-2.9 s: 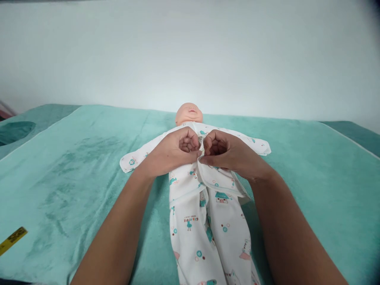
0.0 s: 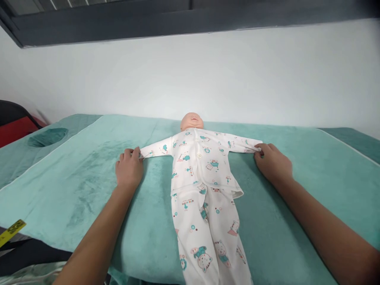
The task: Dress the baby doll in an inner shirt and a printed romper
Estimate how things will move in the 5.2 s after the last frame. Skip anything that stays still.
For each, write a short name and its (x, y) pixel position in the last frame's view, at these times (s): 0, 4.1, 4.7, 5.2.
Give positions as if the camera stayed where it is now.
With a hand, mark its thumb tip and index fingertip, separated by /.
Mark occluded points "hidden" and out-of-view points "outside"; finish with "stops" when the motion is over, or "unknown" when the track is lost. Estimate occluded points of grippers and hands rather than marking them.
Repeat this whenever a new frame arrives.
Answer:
white baby pants with teal print: (208, 236) (199, 221) (202, 209) (202, 209)
cream baby shirt with faint print: (36, 276) (36, 276) (36, 276) outside
left hand: (141, 157)/(140, 150) (188, 155)/(187, 148) (102, 233)/(99, 221) outside

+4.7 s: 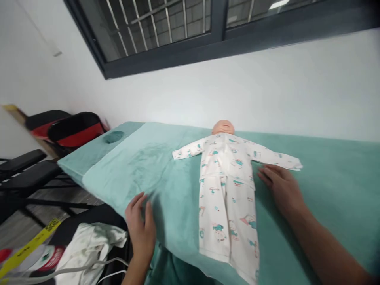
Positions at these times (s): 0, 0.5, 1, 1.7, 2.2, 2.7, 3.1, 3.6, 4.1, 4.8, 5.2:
white baby shirt with teal print: (226, 157) (226, 157) (226, 157) (226, 157) (226, 158) (223, 164) stops
cream baby shirt with faint print: (86, 252) (79, 256) (80, 214) outside (320, 200) (296, 176) stops
cream baby pants with faint print: (89, 253) (83, 257) (82, 220) outside (328, 214) (321, 200) stops
left hand: (151, 205)/(148, 198) (92, 251)/(81, 245) (99, 201)/(93, 186) (232, 161)/(230, 146) (220, 135)/(225, 133) (217, 139)/(224, 133) (220, 142)/(226, 139) (222, 142)/(225, 142) (221, 143)/(228, 143) (226, 153)/(226, 151) (227, 152)/(227, 152)

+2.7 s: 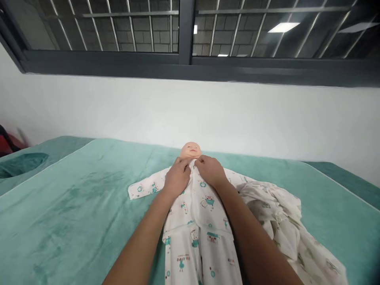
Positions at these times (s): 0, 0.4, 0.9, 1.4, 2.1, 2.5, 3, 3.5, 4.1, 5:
white baby shirt with teal print: (195, 196) (196, 200) (195, 198) (195, 196) (194, 197) (195, 197) (194, 196) (198, 180) (198, 188) (187, 185)
left hand: (187, 166)/(194, 158) (191, 173)/(198, 169) (193, 174)/(197, 173) (193, 175)/(201, 174) (200, 191)/(199, 187) (200, 190)/(201, 189) (199, 186)/(201, 190) (165, 168)/(167, 164) (139, 183)/(140, 180) (164, 168)/(161, 176)
right hand: (199, 161)/(200, 168) (205, 168)/(207, 175) (201, 177)/(202, 181) (203, 173)/(203, 177) (200, 197)/(209, 202) (209, 195)/(209, 201) (206, 186)/(202, 187) (230, 186)/(230, 188) (249, 197)/(243, 189) (169, 181)/(171, 177)

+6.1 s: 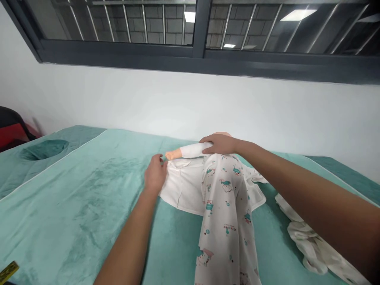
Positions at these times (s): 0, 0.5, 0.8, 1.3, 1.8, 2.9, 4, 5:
baby doll: (223, 174) (213, 178) (212, 177) (214, 178) (207, 178) (207, 176) (207, 184) (207, 184)
white baby shirt with teal print: (193, 182) (189, 183) (208, 179) (223, 179) (228, 180) (236, 182) (237, 200) (237, 200)
white baby pants with teal print: (227, 222) (227, 222) (227, 222) (227, 222) (227, 222) (227, 222) (222, 258) outside
left hand: (163, 160)/(162, 158) (169, 162)/(169, 162) (170, 164)/(169, 161) (239, 170)/(232, 164) (231, 172)/(230, 165) (222, 156)/(219, 153) (192, 199)/(188, 198) unknown
right hand: (203, 152)/(199, 145) (207, 152)/(203, 146) (235, 166)/(233, 158) (246, 165)/(240, 156) (248, 167)/(241, 159) (251, 159)/(249, 156) (226, 202)/(232, 203) outside/(236, 261)

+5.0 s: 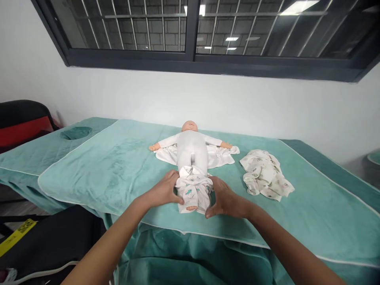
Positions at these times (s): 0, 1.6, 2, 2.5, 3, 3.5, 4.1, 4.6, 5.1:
baby doll: (192, 148) (192, 148) (192, 148) (191, 146) (184, 132) (140, 131) (140, 135) stops
white baby shirt with teal print: (205, 156) (205, 156) (205, 156) (205, 156) (205, 156) (205, 156) (193, 149) (205, 143) (196, 137)
white baby pants with teal print: (194, 190) (164, 168) (161, 165) (155, 172) (155, 172) (155, 172) (166, 171) (188, 148) (178, 146)
right hand: (206, 218)/(203, 181) (184, 134)/(186, 143) (181, 129)/(183, 136) (196, 131)/(199, 128) (183, 119)/(183, 123) (145, 117)/(148, 117) (193, 145)/(194, 145) (208, 157)/(212, 158) (195, 170)/(191, 141)

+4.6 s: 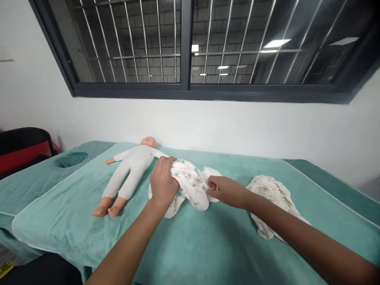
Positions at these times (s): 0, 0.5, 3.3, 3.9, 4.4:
white baby shirt with teal print: (199, 186) (178, 204) hidden hidden hidden
white baby pants with teal print: (183, 182) (169, 189) hidden hidden hidden
cream baby shirt with faint print: (273, 202) (273, 202) (265, 194) (201, 192) (208, 209)
cream baby pants with faint print: (279, 210) (279, 210) (277, 214) (247, 210) hidden
left hand: (173, 172)/(176, 162) (149, 164)/(146, 161) (121, 237)/(119, 231) (174, 181)/(175, 183) (158, 191)/(156, 185)
right hand: (207, 192)/(211, 193) (190, 217)/(185, 177) (270, 159)/(269, 164) (238, 210)/(231, 199) unknown

